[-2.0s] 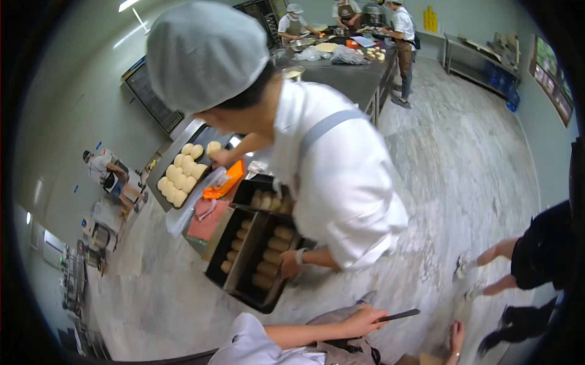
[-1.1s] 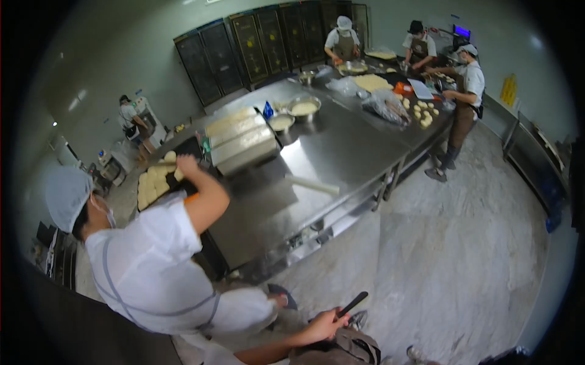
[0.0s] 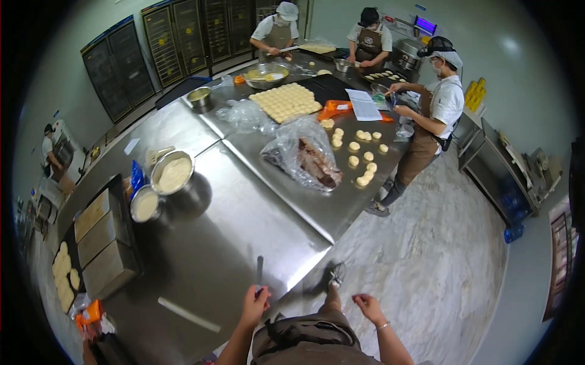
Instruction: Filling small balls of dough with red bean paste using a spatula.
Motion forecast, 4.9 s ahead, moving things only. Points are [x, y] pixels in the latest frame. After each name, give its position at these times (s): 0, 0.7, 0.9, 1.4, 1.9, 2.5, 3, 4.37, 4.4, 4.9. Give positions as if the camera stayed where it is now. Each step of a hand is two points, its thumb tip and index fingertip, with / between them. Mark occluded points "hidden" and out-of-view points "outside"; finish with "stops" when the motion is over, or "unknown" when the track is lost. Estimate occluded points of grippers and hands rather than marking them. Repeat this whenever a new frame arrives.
metal spatula with dark handle: [259, 277] [298, 237] [314, 215] [357, 150] [356, 163] [335, 198] [337, 198] [333, 180] [333, 179] [343, 163]
small dough ball: [372, 167] [371, 170] [387, 157] [373, 125] [375, 135] [369, 138] [364, 144] [348, 142] [347, 143] [347, 135]
left hand: [267, 291]/[266, 290] [308, 240]/[307, 241] [320, 218]/[319, 220] [365, 151]/[361, 157] [368, 167]/[363, 170] [343, 211]/[335, 207] [345, 207]/[343, 207] [344, 191]/[340, 190] [343, 190]/[339, 189] [351, 185]/[342, 170]
right hand: [356, 298]/[355, 298] [367, 179]/[371, 177] [384, 164]/[385, 165] [371, 149]/[363, 146] [367, 156]/[364, 161] [367, 155]/[364, 161] [361, 164]/[356, 165] [346, 164]/[341, 161] [346, 162]/[341, 160] [345, 157]/[337, 159]

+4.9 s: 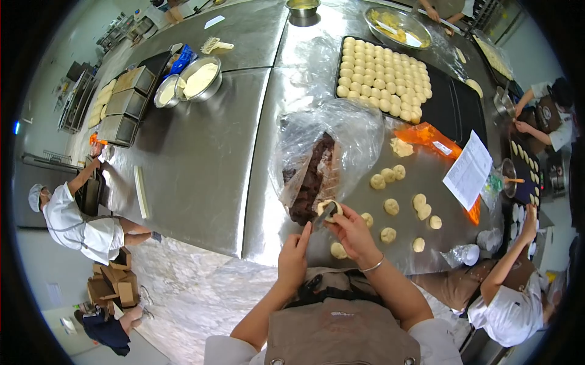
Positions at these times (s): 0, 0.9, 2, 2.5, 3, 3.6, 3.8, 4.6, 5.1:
metal spatula with dark handle: [320, 220] [304, 238] [304, 238] [304, 238] [304, 238] [304, 238] [304, 238] [304, 238] [305, 226]
small dough ball: [329, 211] [344, 214] [351, 223] [355, 220] [357, 224] [366, 229] [366, 234] [388, 246] [398, 251]
small dough ball: [388, 235] [388, 235] [388, 235] [388, 235] [388, 235] [388, 235] [388, 235] [382, 234] [356, 235]
left hand: [302, 246]/[310, 224] [343, 224]/[345, 214] [349, 224]/[353, 205] [353, 228]/[351, 206] [363, 225]/[365, 205] [363, 248]/[371, 212] [363, 239]/[370, 228] [297, 230]/[298, 224] [306, 237]/[301, 239]
right hand: [335, 216]/[330, 204] [349, 221]/[346, 206] [358, 226]/[355, 208] [362, 229]/[361, 208] [364, 240]/[363, 209] [380, 217]/[362, 215] [378, 220]/[362, 219] [383, 236]/[391, 230] [361, 235]/[359, 228]

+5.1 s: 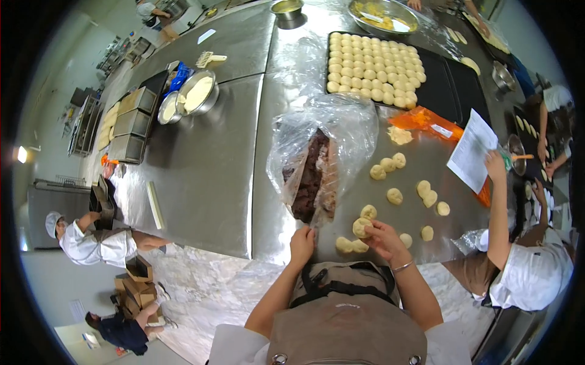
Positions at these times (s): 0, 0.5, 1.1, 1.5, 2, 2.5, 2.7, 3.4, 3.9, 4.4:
metal spatula with dark handle: [312, 223] [301, 220] [318, 228] [331, 219] [313, 217] [312, 230] stops
small dough ball: [362, 227] [353, 226] [352, 218] [341, 208] [356, 199] [351, 214] [349, 213] [361, 216] [367, 228] [402, 224]
left hand: [314, 233]/[309, 235] [297, 249]/[297, 226] [317, 241]/[316, 227] [320, 245]/[325, 226] [306, 246]/[309, 225] [349, 227]/[355, 212] [347, 222]/[352, 208] [354, 220]/[354, 213] [358, 224]/[357, 221] [308, 235]/[301, 230]
right hand: [366, 227]/[364, 221] [356, 225]/[355, 219] [352, 219]/[353, 213] [342, 214]/[342, 204] [366, 197]/[362, 190] [354, 215]/[353, 208] [361, 212]/[352, 203] [390, 207]/[374, 198] [367, 218]/[365, 219] [373, 217]/[379, 208]

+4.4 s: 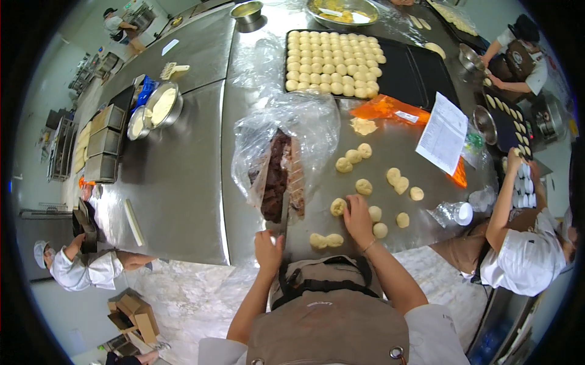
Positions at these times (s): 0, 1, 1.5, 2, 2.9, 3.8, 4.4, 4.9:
metal spatula with dark handle: [283, 226] [270, 234] [289, 233] [293, 225] hidden hidden hidden hidden
small dough ball: [338, 207] [319, 224] [314, 218] [307, 207] [307, 210] [314, 221] [310, 215] [316, 218]
left hand: [280, 236]/[273, 232] [269, 247]/[268, 240] [287, 245]/[293, 242] [286, 249]/[289, 230] [312, 219]/[305, 209] [317, 237]/[310, 213] [313, 225]/[310, 213] [313, 223]/[309, 216]
right hand: [343, 211]/[347, 201] [321, 223]/[322, 217] [313, 223]/[314, 214] [308, 213]/[310, 199] [317, 213]/[314, 203] [317, 217]/[318, 203] [332, 211]/[313, 209] [341, 206]/[323, 199]

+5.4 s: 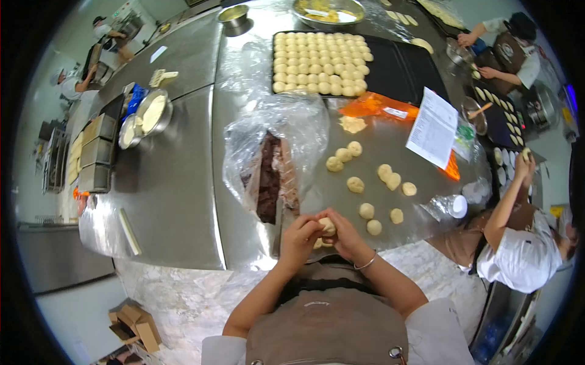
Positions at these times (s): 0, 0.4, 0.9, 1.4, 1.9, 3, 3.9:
metal spatula with dark handle: [277, 237] [277, 237] [280, 222] [255, 235] [274, 236] [275, 233] [268, 227]
small dough ball: [326, 227] [342, 225] [358, 222] stops
small dough ball: [327, 242] [327, 242] [329, 243] [327, 226] [319, 223] [315, 216] [303, 206]
left hand: [321, 232]/[321, 223] [305, 235]/[301, 219] [287, 237]/[278, 233] [257, 249]/[256, 242] [270, 248]/[274, 249] [280, 242]/[286, 242] [269, 247]/[267, 231]
right hand: [332, 211]/[321, 219] [350, 229]/[351, 220] [333, 247]/[330, 237] [333, 223]/[329, 218] [324, 222]/[322, 217] [315, 220]/[316, 211] [309, 212]/[307, 199]

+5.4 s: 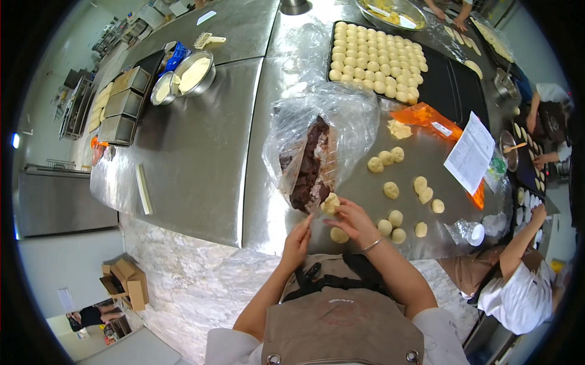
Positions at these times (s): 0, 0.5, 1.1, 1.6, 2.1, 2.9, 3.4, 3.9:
metal spatula with dark handle: [314, 212] [306, 223] [293, 237] hidden hidden hidden hidden hidden
small dough ball: [330, 203] [340, 193] [340, 195] [340, 200] [348, 208] [355, 204] [346, 205] [346, 200]
left hand: [308, 231]/[310, 215] [298, 247]/[306, 227] [343, 206]/[332, 187] [342, 204]/[335, 189] [347, 228]/[345, 195] [354, 224]/[340, 187] [348, 223]/[344, 189] [346, 215]/[348, 201]
right hand: [336, 209]/[333, 200] [344, 200]/[341, 191] [341, 210]/[346, 189] [341, 213]/[349, 193] [361, 212]/[359, 195] [362, 202]/[356, 195] [355, 203]/[346, 195] [355, 199]/[346, 190]

